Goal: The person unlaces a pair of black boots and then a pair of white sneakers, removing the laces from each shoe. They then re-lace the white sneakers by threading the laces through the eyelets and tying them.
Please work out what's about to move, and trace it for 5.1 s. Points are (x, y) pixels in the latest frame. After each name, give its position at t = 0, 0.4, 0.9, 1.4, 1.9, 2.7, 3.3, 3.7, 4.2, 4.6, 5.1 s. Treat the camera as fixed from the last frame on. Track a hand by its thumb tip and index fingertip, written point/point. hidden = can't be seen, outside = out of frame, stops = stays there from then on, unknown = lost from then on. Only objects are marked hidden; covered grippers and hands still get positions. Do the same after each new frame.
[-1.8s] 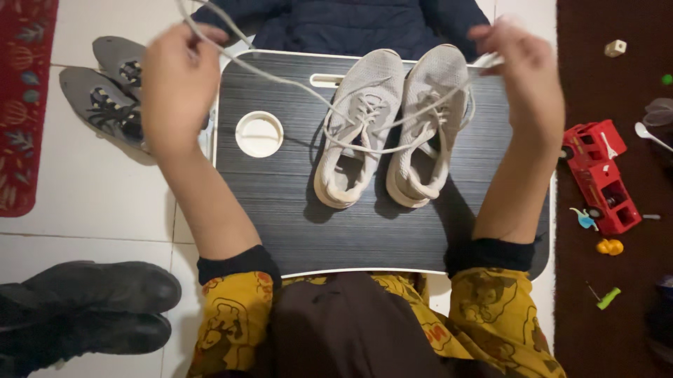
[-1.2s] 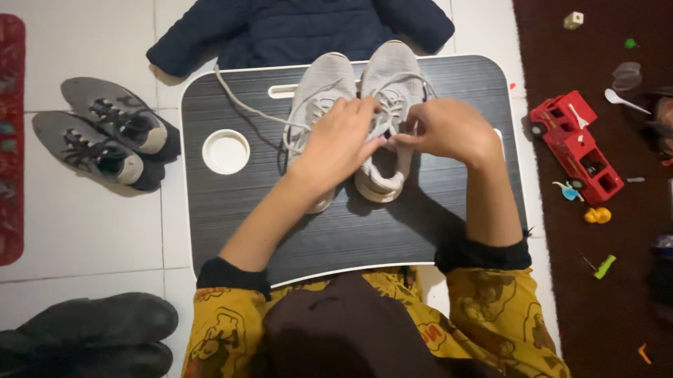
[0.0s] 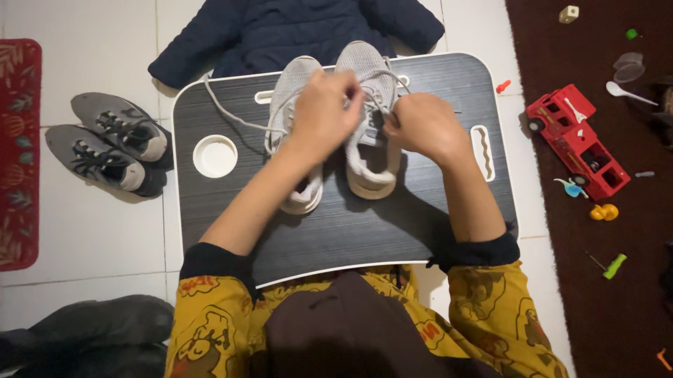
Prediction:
light gray shoelace: (376, 92) (381, 87) (348, 97) (378, 92) (343, 99) (355, 99) (357, 104) (360, 102) (362, 103) (351, 100) (372, 98)
left hand: (361, 98)/(354, 95) (366, 118)/(374, 105) (317, 77)/(304, 68) (378, 120)/(369, 108) (299, 61)/(289, 53) (355, 129)/(335, 121) (344, 129)/(332, 127) (347, 129)/(331, 129) stops
right hand: (390, 123)/(405, 128) (386, 123)/(405, 128) (390, 123)/(407, 132) (389, 126)/(404, 134) (391, 127)/(403, 136) (361, 124)/(361, 114) (373, 120)/(371, 95) (382, 106)/(389, 106) (375, 115)/(372, 96) (360, 126)/(365, 118) (417, 77)/(428, 78)

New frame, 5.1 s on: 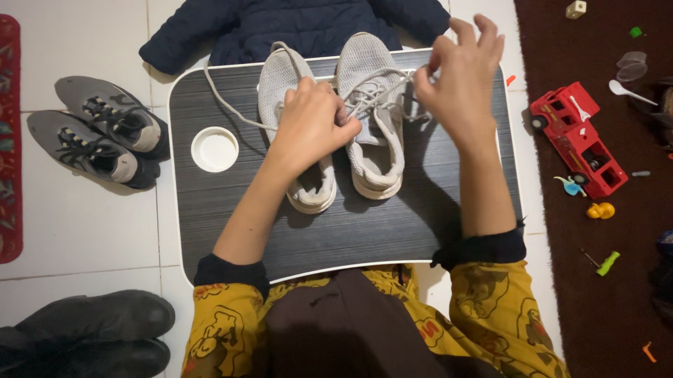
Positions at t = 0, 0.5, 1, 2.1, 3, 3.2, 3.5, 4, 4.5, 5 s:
white mesh sneaker: (292, 130) (292, 130) (292, 130) (292, 130) (292, 130) (292, 130) (292, 130) (292, 130) (284, 135) (279, 134)
light gray shoelace: (379, 92) (362, 93) (381, 93) (379, 88) (355, 95) (357, 94) (374, 83) (342, 94) (373, 84) (334, 97)
left hand: (354, 126)/(334, 128) (350, 123)/(337, 125) (349, 123)/(334, 131) (370, 106)/(366, 101) (327, 74)/(318, 75) (348, 82)/(342, 62) (368, 109)/(371, 101) (291, 58)/(290, 42) (367, 106)/(364, 104) (272, 55)/(248, 48)
right hand: (427, 71)/(438, 74) (361, 118)/(367, 108) (423, 76)/(440, 75) (401, 116)/(403, 121) (398, 121)/(389, 99) (394, 119)/(393, 110) (392, 121)/(393, 109) (397, 124)/(394, 115) (384, 118)/(398, 125) (389, 117)/(404, 133)

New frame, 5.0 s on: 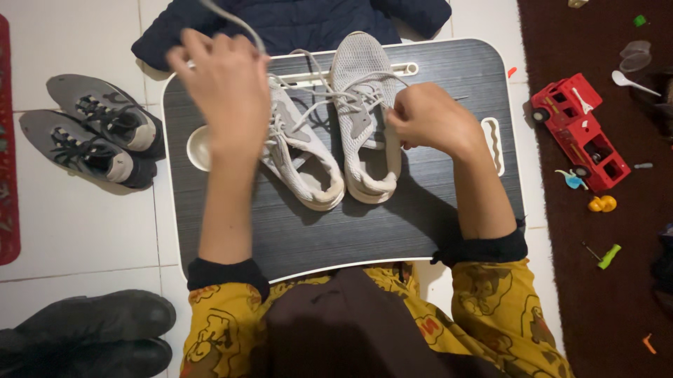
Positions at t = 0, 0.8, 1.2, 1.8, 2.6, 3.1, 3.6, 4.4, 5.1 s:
light gray shoelace: (331, 92) (352, 91) (366, 87) (364, 87) (360, 87) (369, 84) (367, 81) (356, 89) (357, 82)
left hand: (267, 50)/(242, 43) (349, 121)/(327, 123) (346, 119)/(329, 124) (344, 120)/(324, 131) (343, 120)/(324, 128) (345, 118)/(327, 126) (366, 111)/(363, 104) (338, 78)/(339, 59) (350, 81)/(345, 74)
right hand: (387, 113)/(403, 129) (362, 112)/(367, 105) (402, 82)/(409, 69) (408, 74)/(414, 75) (392, 84)/(401, 88) (402, 88)/(428, 71) (381, 111)/(394, 110) (392, 117)/(407, 126) (381, 116)/(394, 125)

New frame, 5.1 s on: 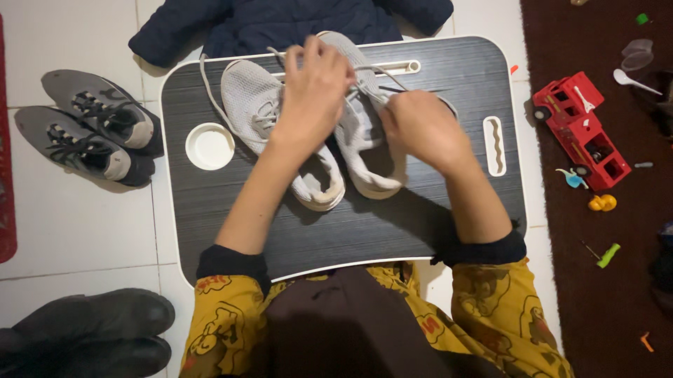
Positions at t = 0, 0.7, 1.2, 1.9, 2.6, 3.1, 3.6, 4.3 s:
light gray shoelace: (360, 82) (373, 72) (333, 84) (363, 79) (340, 83) (355, 85) (341, 83) (349, 90)
left hand: (352, 81)/(347, 74) (366, 98)/(366, 94) (260, 41)/(256, 35) (350, 87)/(343, 71) (371, 135)/(351, 121) (344, 121)/(330, 127) (347, 109)/(334, 113) (346, 110)/(338, 112)
right hand: (383, 117)/(396, 125) (393, 120)/(409, 136) (398, 121)/(409, 142) (396, 119)/(409, 143) (371, 108)/(366, 97) (403, 68)/(414, 71) (354, 103)/(354, 94) (363, 104)/(364, 89)

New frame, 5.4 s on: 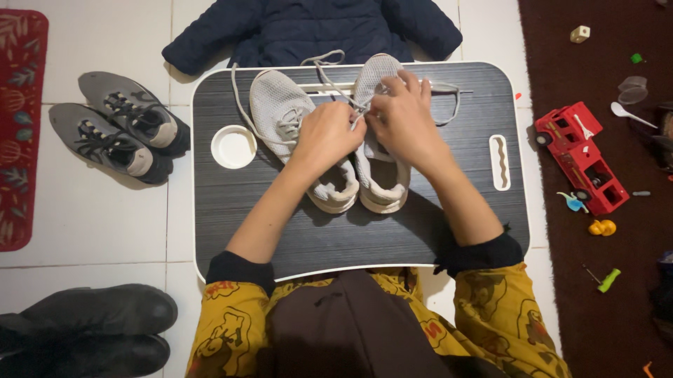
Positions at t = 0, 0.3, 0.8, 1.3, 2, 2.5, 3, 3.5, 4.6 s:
light gray shoelace: (365, 102) (381, 97) (386, 93) (398, 88) (396, 86) (395, 88) (376, 87) (390, 84) (330, 78)
left hand: (361, 120)/(352, 122) (361, 120)/(349, 127) (373, 115)/(359, 101) (377, 111)/(375, 98) (381, 102)/(380, 91) (380, 95)/(378, 91) (352, 72)/(346, 57) (369, 94)/(377, 80) (381, 93)/(382, 88)
right hand: (372, 120)/(376, 115) (434, 85)/(443, 88) (383, 139)/(407, 122) (390, 120)/(400, 120) (396, 111)/(404, 114) (400, 112)/(408, 123) (404, 114)/(409, 121) (401, 115)/(407, 120) (404, 116)/(413, 129)

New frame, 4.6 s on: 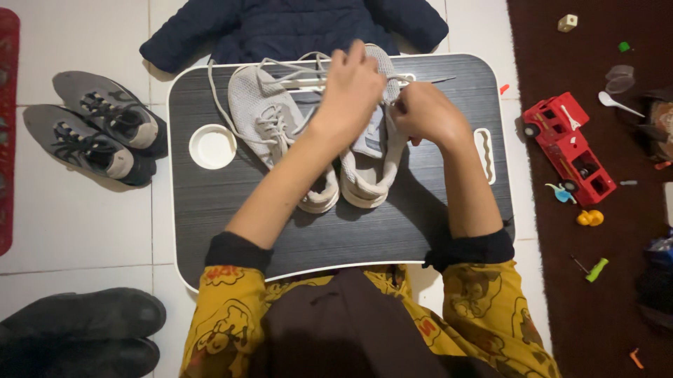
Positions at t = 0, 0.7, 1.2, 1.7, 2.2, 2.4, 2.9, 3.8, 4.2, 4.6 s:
white mesh sneaker: (371, 127) (373, 129) (369, 127) (371, 128) (370, 129) (368, 128) (368, 129) (387, 128) stops
white mesh sneaker: (277, 134) (277, 134) (277, 134) (277, 134) (277, 134) (277, 134) (277, 138) (291, 139) stops
light gray shoelace: (321, 76) (374, 82) (364, 84) (371, 87) (367, 89) (344, 93) (346, 90) (399, 97) (378, 91) (404, 94)
left hand: (372, 90)/(373, 85) (369, 83)/(364, 76) (357, 56)/(354, 53) (366, 115)/(364, 94) (363, 83)/(356, 78) (335, 41)/(327, 31) (376, 144)/(353, 130) (364, 116)/(358, 119) stops
right hand: (396, 113)/(405, 126) (394, 110)/(403, 124) (390, 106)/(401, 122) (385, 109)/(391, 108) (390, 110)/(391, 109) (383, 107)/(385, 102) (364, 104)/(370, 98) (469, 86)/(475, 73) (379, 105)/(378, 100) (470, 94)/(478, 93)

